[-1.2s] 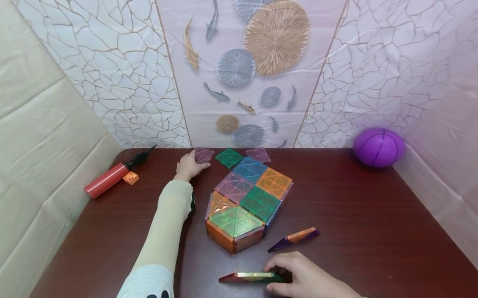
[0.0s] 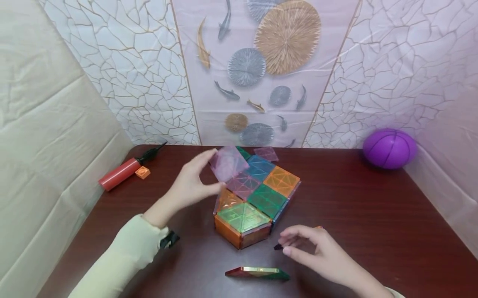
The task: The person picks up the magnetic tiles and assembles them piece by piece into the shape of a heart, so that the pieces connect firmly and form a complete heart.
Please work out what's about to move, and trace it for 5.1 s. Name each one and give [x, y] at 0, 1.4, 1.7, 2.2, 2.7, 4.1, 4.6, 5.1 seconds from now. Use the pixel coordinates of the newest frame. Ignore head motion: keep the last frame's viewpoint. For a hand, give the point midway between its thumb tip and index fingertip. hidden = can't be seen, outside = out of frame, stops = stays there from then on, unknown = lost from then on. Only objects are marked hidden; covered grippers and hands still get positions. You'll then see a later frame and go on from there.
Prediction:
pink square magnetic tile: [229, 164] [282, 233] [285, 232] [278, 244] [273, 260] [282, 264] [298, 266] [303, 262]
red, yellow and green triangle tile panel: [258, 272] [258, 272] [258, 272] [261, 276] [264, 283] [279, 292] [293, 294] [297, 290]
purple and orange triangle tile panel: [279, 247] [279, 247] [279, 247] [279, 247] [279, 247] [306, 234] [301, 242] [281, 241]
left hand: [225, 167] [260, 246] [261, 258] [263, 278] [264, 284] [278, 276] [293, 279] [302, 272]
right hand: [286, 243] [290, 227] [293, 225] [287, 232] [280, 248] [309, 230] [307, 246] [311, 251]

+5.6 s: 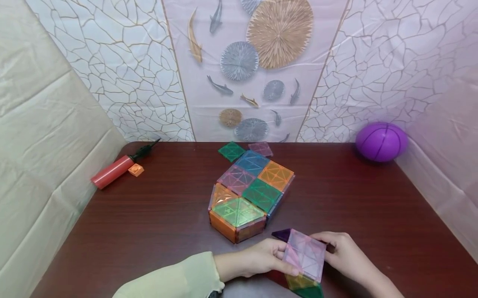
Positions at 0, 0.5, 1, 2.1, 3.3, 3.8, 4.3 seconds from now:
pink square magnetic tile: [305, 254] [305, 254] [314, 245] stops
red, yellow and green triangle tile panel: [298, 282] [297, 282] [309, 272] [311, 265] stops
purple and orange triangle tile panel: [282, 235] [282, 235] [291, 226] stops
left hand: [304, 265] [300, 270] [309, 257] [308, 254] [231, 177] [228, 184] [218, 187]
right hand: [315, 244] [315, 243] [325, 235] [328, 233] [333, 203] [297, 178] [282, 181]

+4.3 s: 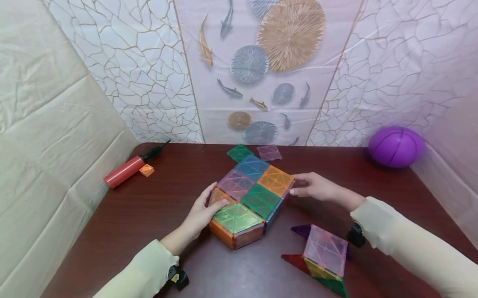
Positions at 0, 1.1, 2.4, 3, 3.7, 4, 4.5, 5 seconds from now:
green square magnetic tile: [240, 152] [240, 152] [240, 152] [243, 155] [267, 176] [267, 176] [268, 184] [285, 218]
large multicolored magnetic tile structure: [248, 196] [190, 182] stops
left hand: [226, 189] [171, 174] [268, 152] [265, 158] [276, 176] [273, 175] [275, 182] [292, 216]
right hand: [291, 185] [236, 171] [336, 236] [334, 249] stops

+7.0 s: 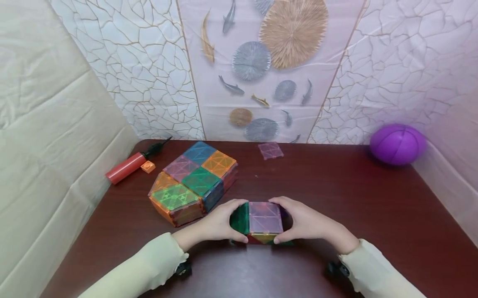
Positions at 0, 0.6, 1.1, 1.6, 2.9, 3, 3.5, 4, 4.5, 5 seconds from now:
pink square magnetic tile: [265, 217] [255, 218] [254, 218] [254, 217] [255, 217] [255, 217] [256, 217] [256, 218] [259, 210] [259, 213]
green square magnetic tile: [240, 219] [230, 220] [230, 220] [230, 220] [229, 221] [230, 221] [230, 221] [230, 222] [234, 212] [234, 211]
pink square magnetic tile: [270, 150] [270, 150] [269, 151] [276, 167] [289, 204] [288, 210] [278, 219] [278, 219] [280, 210] [280, 209]
red, yellow and green triangle tile panel: [264, 238] [255, 240] [255, 239] [255, 239] [255, 240] [255, 240] [256, 239] [256, 240] [259, 230] hidden
purple and orange triangle tile panel: [285, 213] [272, 210] [271, 210] [272, 210] [272, 211] [273, 211] hidden hidden hidden hidden
left hand: [254, 218] [245, 219] [243, 217] [244, 218] [243, 218] [243, 218] [243, 218] [244, 220] [247, 210] [250, 207]
right hand: [275, 219] [281, 161] [276, 159] [285, 179] [290, 201] [289, 205] [275, 219] [274, 219] [277, 209] [278, 206]

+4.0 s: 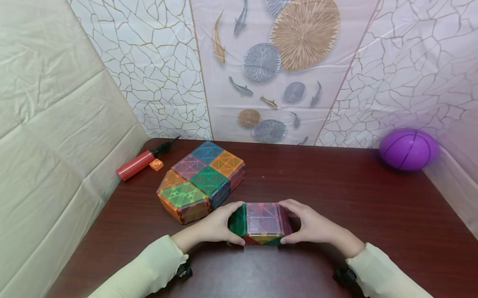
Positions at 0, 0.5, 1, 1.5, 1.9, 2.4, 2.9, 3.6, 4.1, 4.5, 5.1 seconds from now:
pink square magnetic tile: [263, 219] [266, 210] [266, 213] [268, 228] [266, 224] [267, 223] [259, 215] [252, 202] [251, 200] [257, 201] hidden
green square magnetic tile: [238, 221] [242, 211] [241, 210] [242, 220] [242, 218] [239, 218] [232, 216] [225, 210] [225, 208] [233, 213] [288, 203]
pink square magnetic tile: [285, 220] [287, 210] [287, 210] [286, 215] hidden hidden hidden hidden hidden hidden hidden
red, yellow and green triangle tile panel: [263, 240] [266, 230] hidden hidden hidden hidden hidden hidden hidden hidden hidden
purple and orange triangle tile panel: hidden hidden hidden [265, 206] [261, 204] [261, 204] [252, 200] [241, 190] [239, 187] [247, 190] [285, 177]
large multicolored magnetic tile structure: [198, 178] [198, 178] [198, 178] [198, 178] [198, 178] [198, 178] [199, 178] [199, 179] [198, 178] [205, 179] [245, 190]
left hand: [251, 219] [255, 210] [257, 207] [256, 218] [255, 213] [196, 167] [182, 172] [184, 172] [181, 169] [190, 170] [230, 200]
right hand: [281, 220] [285, 210] [285, 207] [285, 212] [281, 205] [278, 210] [266, 201] [254, 190] [254, 189] [263, 190] [296, 166]

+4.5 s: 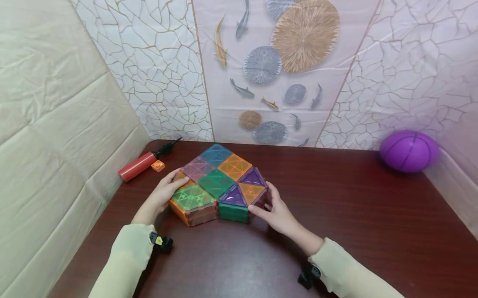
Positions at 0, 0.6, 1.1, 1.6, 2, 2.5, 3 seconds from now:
green square magnetic tile: [234, 214] [289, 204] [300, 194] [303, 189] hidden hidden hidden
purple and orange triangle tile panel: [248, 190] [286, 178] [290, 170] [293, 171] [285, 163] [259, 155] [258, 157]
large multicolored magnetic tile structure: [206, 180] [246, 191] [259, 192] [261, 192] [260, 190] [268, 189] [271, 191]
left hand: [192, 171] [231, 201] [237, 193] [236, 162] [233, 169] [236, 199] [235, 182]
right hand: [264, 191] [297, 167] [311, 163] [302, 197] [297, 187] [291, 167] [300, 169]

